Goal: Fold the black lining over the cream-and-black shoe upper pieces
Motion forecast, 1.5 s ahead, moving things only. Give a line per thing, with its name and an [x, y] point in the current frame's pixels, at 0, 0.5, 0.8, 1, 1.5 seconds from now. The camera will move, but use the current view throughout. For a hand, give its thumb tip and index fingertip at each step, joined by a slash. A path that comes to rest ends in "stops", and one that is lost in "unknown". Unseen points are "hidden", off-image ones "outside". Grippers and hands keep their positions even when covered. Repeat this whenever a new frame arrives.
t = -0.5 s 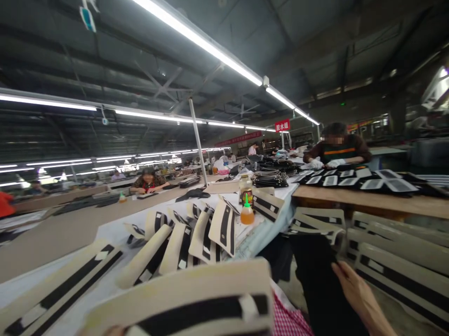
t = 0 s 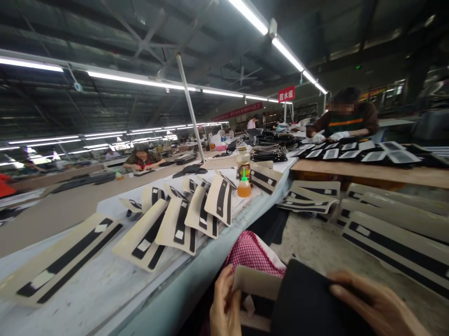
cream shoe upper piece with black stripes: [254, 294] [261, 283] [266, 283] [265, 280] [264, 278]
black lining piece: [300, 269] [278, 317] [276, 317] [277, 313] [276, 312]
left hand: [234, 284]/[229, 269] [245, 286]/[244, 289] stops

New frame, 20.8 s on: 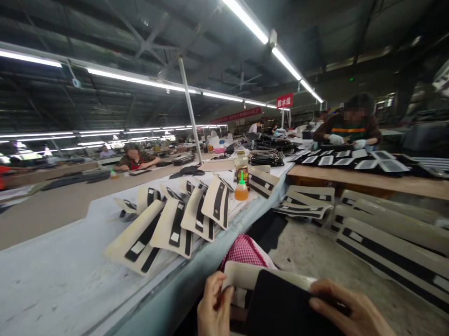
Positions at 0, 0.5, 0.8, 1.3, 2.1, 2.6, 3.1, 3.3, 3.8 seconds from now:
cream shoe upper piece with black stripes: [249, 285] [255, 284] [261, 287] [263, 284] [263, 283] [260, 286] [258, 285] stops
black lining piece: [288, 308] [263, 318] [265, 320] [271, 316] [269, 315] [264, 314] stops
left hand: [229, 283]/[225, 278] [236, 284]/[236, 291] [238, 285]/[235, 286] [245, 284]/[240, 294] [241, 283]/[237, 293] [238, 282]/[238, 295] [236, 280]/[236, 291] [236, 278]/[233, 288] [237, 275]/[231, 285]
right hand: [305, 295]/[304, 301] [277, 298]/[275, 301] [283, 299]/[286, 310] [286, 290]/[289, 301] [286, 291]/[293, 305] [284, 293]/[289, 309] unknown

